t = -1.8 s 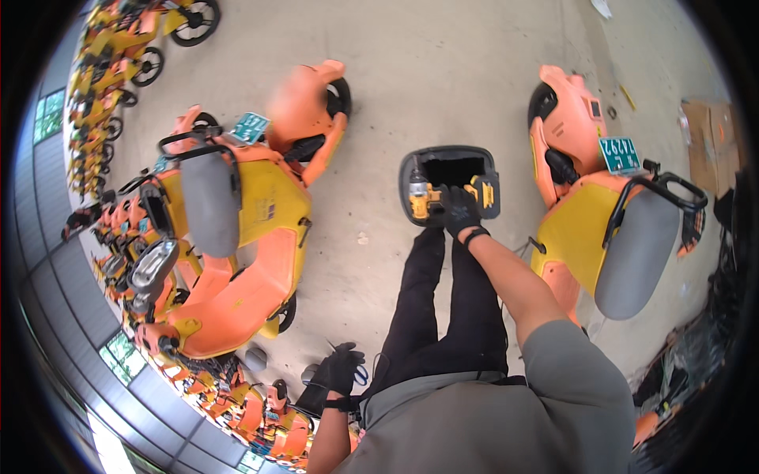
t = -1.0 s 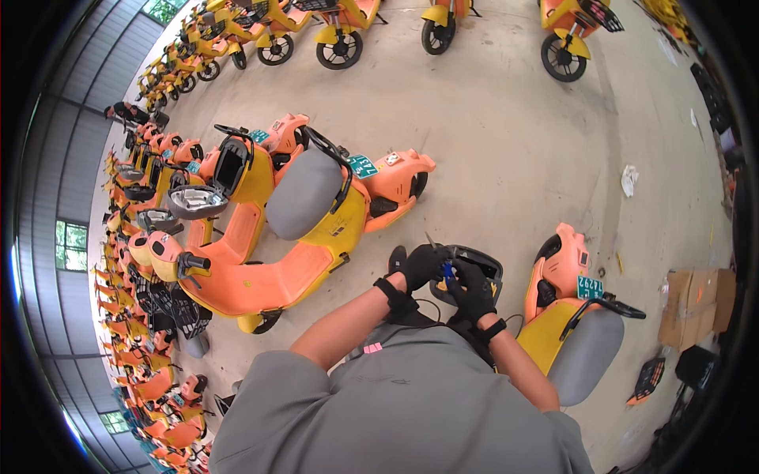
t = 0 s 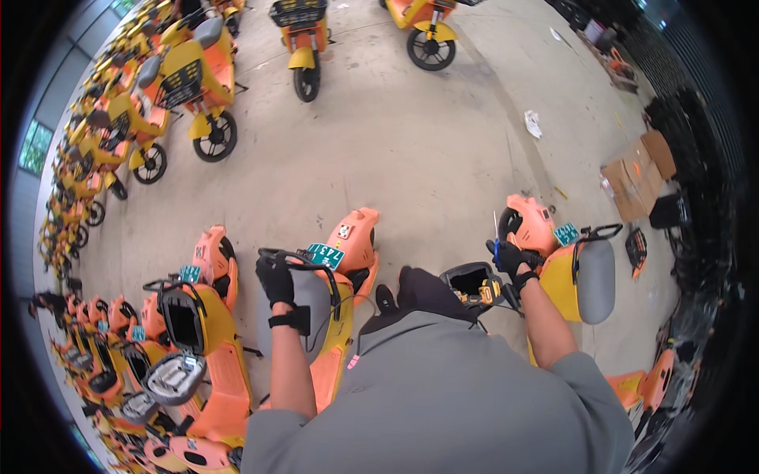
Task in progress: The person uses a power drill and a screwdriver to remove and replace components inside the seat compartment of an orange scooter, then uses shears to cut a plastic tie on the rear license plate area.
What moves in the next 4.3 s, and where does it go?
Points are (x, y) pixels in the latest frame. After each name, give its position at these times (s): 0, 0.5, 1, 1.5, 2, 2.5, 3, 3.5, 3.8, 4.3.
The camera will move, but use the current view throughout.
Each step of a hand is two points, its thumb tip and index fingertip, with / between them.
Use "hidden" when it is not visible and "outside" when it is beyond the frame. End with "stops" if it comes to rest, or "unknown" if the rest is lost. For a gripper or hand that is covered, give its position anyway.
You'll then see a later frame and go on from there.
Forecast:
blue-handled scissors: (496, 244) (499, 234) (623, 224) (596, 268) (594, 270) (591, 260) (581, 265) (565, 199) (573, 216) (572, 235)
left hand: (278, 256)/(271, 256) (268, 288)/(261, 281) (360, 161)/(357, 166) (448, 90)/(442, 92) (504, 86)/(501, 87) (566, 118)/(568, 118) (626, 205)/(624, 205) (614, 267)/(610, 271) (597, 254)/(589, 266) (594, 260)/(586, 276)
right hand: (487, 245)/(491, 255) (495, 237)/(501, 236) (619, 216)/(621, 225) (600, 259)/(596, 276) (602, 262)/(592, 280) (596, 253)/(587, 261) (588, 263)/(581, 265) (570, 212)/(561, 206) (572, 222)/(567, 223) (569, 240)/(571, 242)

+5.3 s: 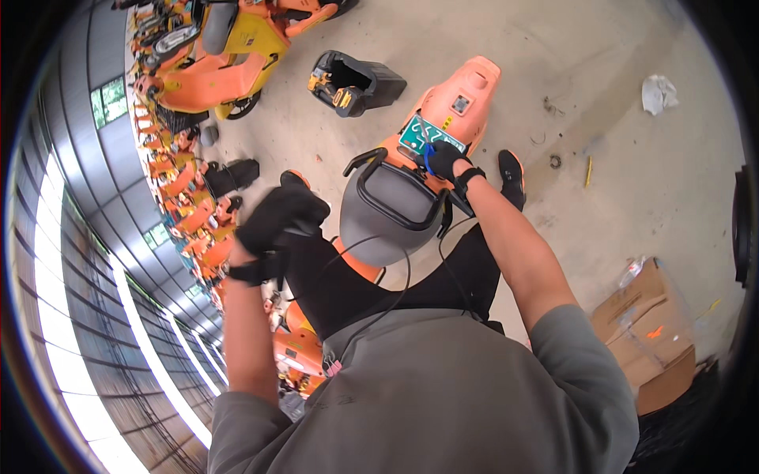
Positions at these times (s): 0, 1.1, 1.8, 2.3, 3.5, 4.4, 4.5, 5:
blue-handled scissors: (427, 152) (430, 137) (460, 161) (464, 150) (469, 219) (461, 201) (459, 202) (455, 199)
left hand: (305, 203)/(316, 204) (402, 211)/(383, 198) (420, 225)/(419, 223) (427, 219)/(429, 216) (438, 172)/(442, 164) (429, 166)/(431, 166) (433, 166)/(432, 165) (438, 171)/(433, 167)
right hand: (416, 156)/(430, 149) (417, 148)/(429, 138) (447, 167)/(463, 159) (448, 161)/(463, 150) (458, 223)/(467, 214) (442, 189)/(458, 191) stops

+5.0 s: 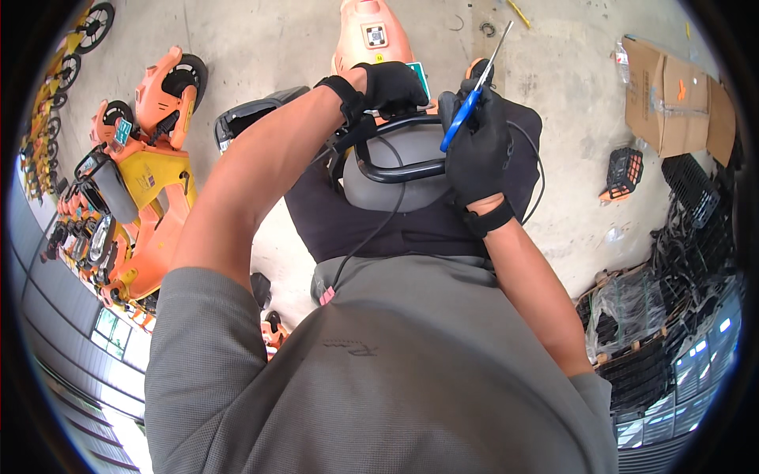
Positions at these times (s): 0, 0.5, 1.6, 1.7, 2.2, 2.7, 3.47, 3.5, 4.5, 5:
blue-handled scissors: (473, 97) (472, 98) (477, 92) (478, 90) (475, 84) (476, 79) (466, 93) (462, 92) (437, 106) (442, 103)
small black metal latch with cable stub: hidden hidden (391, 78) (390, 78) (386, 82) (384, 73) (403, 65) (404, 65) stops
left hand: (421, 103)/(413, 103) (414, 93)/(405, 97) (407, 74)/(404, 75) (406, 64)/(403, 68) (389, 67)/(399, 78) (386, 57)/(385, 73) (400, 64)/(399, 60) stops
right hand: (449, 100)/(465, 95) (444, 101)/(467, 94) (450, 95)/(468, 87) (449, 92)/(470, 84) (447, 91)/(464, 82) (449, 84)/(465, 78) (474, 101)/(466, 94) (471, 101)/(464, 93) (445, 108)/(446, 101) (442, 115)/(458, 104)

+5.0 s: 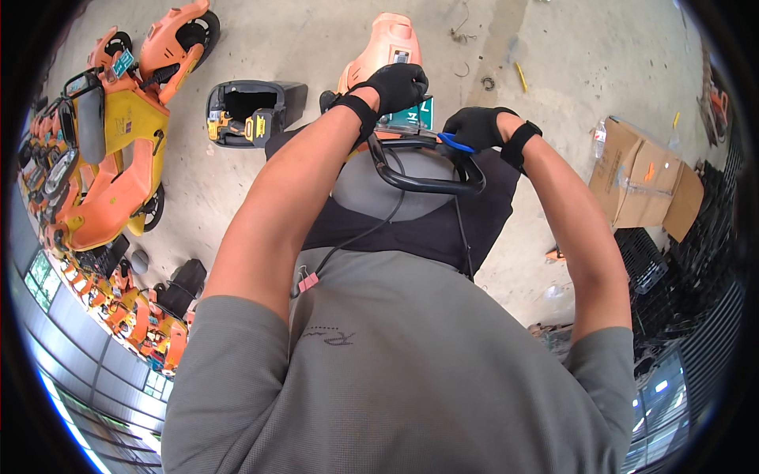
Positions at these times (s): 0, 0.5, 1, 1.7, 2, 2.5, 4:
blue-handled scissors: (442, 137) (437, 135) (497, 101) (487, 181) (496, 179) (502, 210) (416, 227)
small black metal latch with cable stub: (423, 98) (418, 98) (399, 66) (402, 187) (407, 194) (399, 203) (388, 222)
left hand: (421, 90)/(420, 90) (418, 88)/(416, 86) (385, 56)/(402, 57) (409, 163)/(421, 162) (394, 191)/(421, 177) (395, 208)/(417, 208) (388, 221)/(403, 213)
right hand: (442, 147)/(455, 142) (439, 147)/(445, 139) (484, 115)/(481, 109) (431, 207)/(443, 171) (459, 200)/(475, 163) (445, 230)/(467, 188) (408, 251)/(427, 220)

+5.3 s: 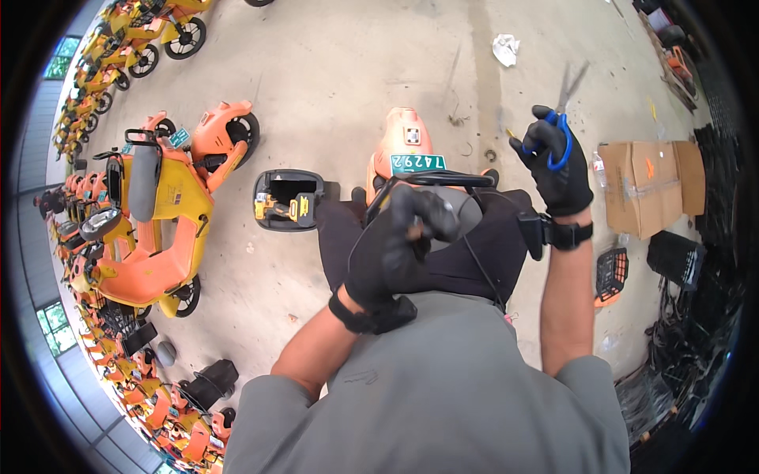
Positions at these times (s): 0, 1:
blue-handled scissors: (559, 117) (429, 195)
small black metal latch with cable stub: (416, 229) (400, 197)
left hand: (423, 208)/(439, 226) (395, 194)/(406, 185)
right hand: (527, 130)/(526, 112) (443, 212)/(440, 180)

